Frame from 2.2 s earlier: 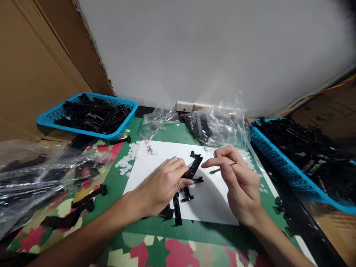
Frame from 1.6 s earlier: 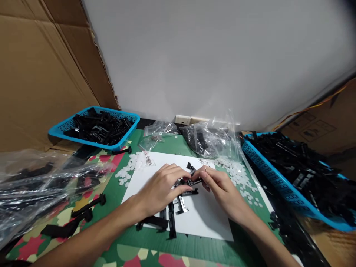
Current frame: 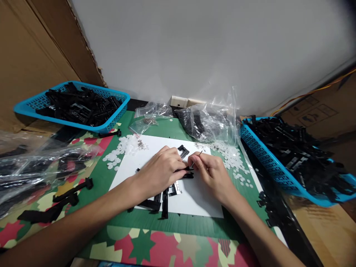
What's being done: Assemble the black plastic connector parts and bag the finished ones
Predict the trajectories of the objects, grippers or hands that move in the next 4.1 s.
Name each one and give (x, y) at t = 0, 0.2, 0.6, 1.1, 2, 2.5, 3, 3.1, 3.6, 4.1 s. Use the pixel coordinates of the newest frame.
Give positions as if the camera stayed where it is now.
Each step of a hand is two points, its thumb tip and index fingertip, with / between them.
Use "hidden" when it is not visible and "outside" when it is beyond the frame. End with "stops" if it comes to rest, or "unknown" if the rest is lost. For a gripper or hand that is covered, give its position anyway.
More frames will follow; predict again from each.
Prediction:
black plastic connector: (186, 168) (187, 168) (193, 158) (197, 158) (323, 150) hidden hidden hidden hidden hidden
black plastic connector: (187, 176) (187, 176) (187, 176) (187, 176) (181, 173) (187, 176) (186, 175) (186, 176) (188, 176) (176, 194)
left hand: (188, 171)/(184, 175) (188, 170)/(188, 172) (184, 159)/(185, 152) (185, 161)/(187, 153) (173, 173)/(178, 167) (180, 175)/(186, 170) (180, 175)/(186, 171) (180, 175)/(186, 170) (181, 175)/(186, 169) (167, 186)/(172, 179)
right hand: (192, 155)/(192, 169) (199, 153)/(197, 166) (204, 151)/(198, 152) (219, 160)/(214, 156) (312, 143)/(324, 141) (194, 155)/(191, 157) (196, 156)/(194, 159) (197, 155)/(197, 158) (193, 158)/(192, 162) (179, 167)/(176, 166)

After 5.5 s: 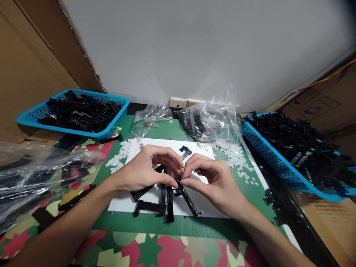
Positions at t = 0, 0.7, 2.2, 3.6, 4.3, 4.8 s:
black plastic connector: (187, 199) (188, 199) (182, 173) (181, 174) (194, 165) (260, 126)
left hand: (180, 188)/(182, 168) (180, 190)/(182, 169) (183, 175)/(183, 173) (182, 175)/(181, 179) (185, 168)/(180, 166) (183, 168)/(186, 165)
right hand: (181, 182)/(183, 181) (181, 181)/(181, 182) (191, 158)/(190, 173) (187, 162)/(189, 176) (206, 155)/(201, 155) (267, 134)/(266, 132)

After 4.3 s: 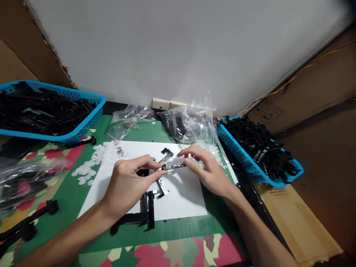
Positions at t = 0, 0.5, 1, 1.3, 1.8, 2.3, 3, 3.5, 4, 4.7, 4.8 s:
black plastic connector: (174, 167) (229, 128) hidden hidden hidden hidden hidden hidden hidden hidden hidden
black plastic connector: (161, 188) (161, 188) (161, 188) (158, 188) (157, 188) (156, 183) (156, 170) (159, 172) (158, 162) (159, 166) (158, 167)
left hand: (164, 170)/(160, 169) (163, 171)/(165, 167) (159, 186)/(165, 185) (156, 182)/(164, 183) (155, 183)/(162, 186) (157, 181)/(158, 184) (158, 172)/(162, 168) (163, 176)/(161, 169) (162, 165)/(160, 163) (167, 173)/(161, 169) (167, 174)/(160, 170)
right hand: (185, 156)/(180, 157) (235, 136)/(234, 134) unknown

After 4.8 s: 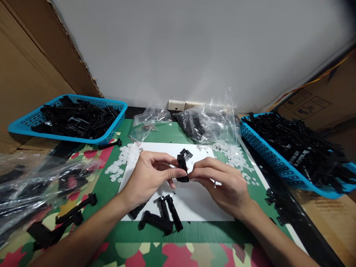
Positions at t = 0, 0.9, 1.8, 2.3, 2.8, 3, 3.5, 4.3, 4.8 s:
black plastic connector: (182, 168) (182, 170) (182, 169) (185, 173) (185, 175) (186, 175) (187, 178) (183, 164) (190, 176)
left hand: (192, 176)/(184, 172) (194, 181)/(182, 175) (193, 176)/(183, 174) (195, 182)/(185, 179) (195, 185)/(186, 179) (194, 185)/(185, 178) (196, 187)/(186, 182) (190, 168)/(183, 160) (186, 174)/(188, 164)
right hand: (197, 174)/(190, 179) (188, 182)/(185, 185) (190, 177)/(188, 183) (190, 183)/(189, 189) (190, 185)/(190, 193) (189, 186)/(189, 192) (189, 189)/(191, 196) (189, 179)/(193, 178) (203, 184)/(204, 182)

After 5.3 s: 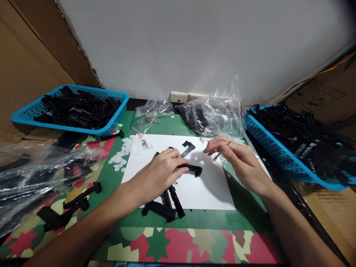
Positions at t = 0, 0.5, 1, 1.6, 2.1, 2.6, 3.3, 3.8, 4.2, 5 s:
black plastic connector: (190, 168) (189, 166) (191, 168) (191, 168) (191, 168) (196, 160) (340, 128) hidden hidden hidden
black plastic connector: (187, 150) (187, 150) (187, 150) (187, 150) (187, 150) (187, 150) (186, 152) (188, 157) (193, 168) (184, 155)
thin metal pick tool: (219, 154) (214, 153) (211, 159) (211, 161) (221, 150) hidden hidden hidden hidden hidden
left hand: (188, 168)/(192, 166) (186, 168)/(192, 167) (187, 169)/(192, 170) (186, 170)/(192, 171) (187, 171)/(195, 167) (188, 160)/(191, 151) (181, 158)/(181, 155) (180, 149)/(178, 156) (183, 157)/(180, 165) (177, 143)/(175, 151)
right hand: (220, 147)/(207, 153) (206, 155)/(203, 166) (204, 160)/(201, 168) (203, 163)/(200, 171) (212, 152)/(209, 167) (200, 163)/(197, 160) (332, 121)/(335, 123) (210, 140)/(210, 141) (205, 143)/(206, 144) (208, 148)/(209, 151)

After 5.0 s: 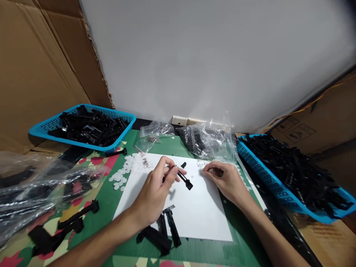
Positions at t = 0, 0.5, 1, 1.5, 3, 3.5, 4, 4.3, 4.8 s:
black plastic connector: (183, 178) (181, 179) (182, 170) (190, 174) (201, 212) (200, 217) (200, 216) (201, 208) (193, 184)
left hand: (178, 166)/(175, 172) (177, 164)/(174, 170) (187, 171)/(183, 173) (187, 175)/(189, 172) (192, 182)/(192, 208) (193, 185)/(188, 210) (193, 185)/(185, 208) (190, 179)/(186, 205) (190, 184)/(192, 179)
right hand: (204, 171)/(206, 174) (206, 172)/(204, 173) (206, 169)/(206, 172) (203, 179)/(203, 179) (195, 198)/(194, 199) (196, 199)/(193, 202) (196, 202)/(193, 204) (200, 200)/(189, 191) (203, 188)/(196, 183)

